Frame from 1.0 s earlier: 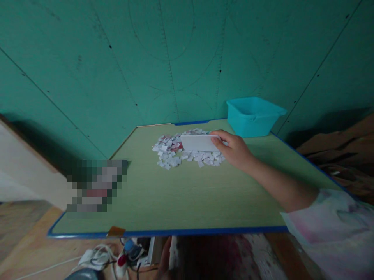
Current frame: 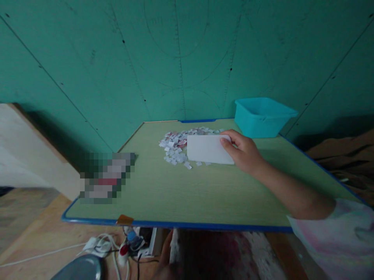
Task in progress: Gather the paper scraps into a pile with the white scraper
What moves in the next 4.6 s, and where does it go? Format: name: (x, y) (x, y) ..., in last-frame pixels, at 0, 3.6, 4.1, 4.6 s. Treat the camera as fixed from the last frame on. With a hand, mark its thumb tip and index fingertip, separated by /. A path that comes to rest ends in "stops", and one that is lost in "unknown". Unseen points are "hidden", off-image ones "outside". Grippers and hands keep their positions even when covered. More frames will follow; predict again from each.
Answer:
white plastic scraper: (210, 149) (200, 166) (207, 165) (217, 165)
right hand: (221, 139)/(217, 138) (211, 153)/(209, 151) (217, 148)/(215, 148) (223, 146)/(221, 146)

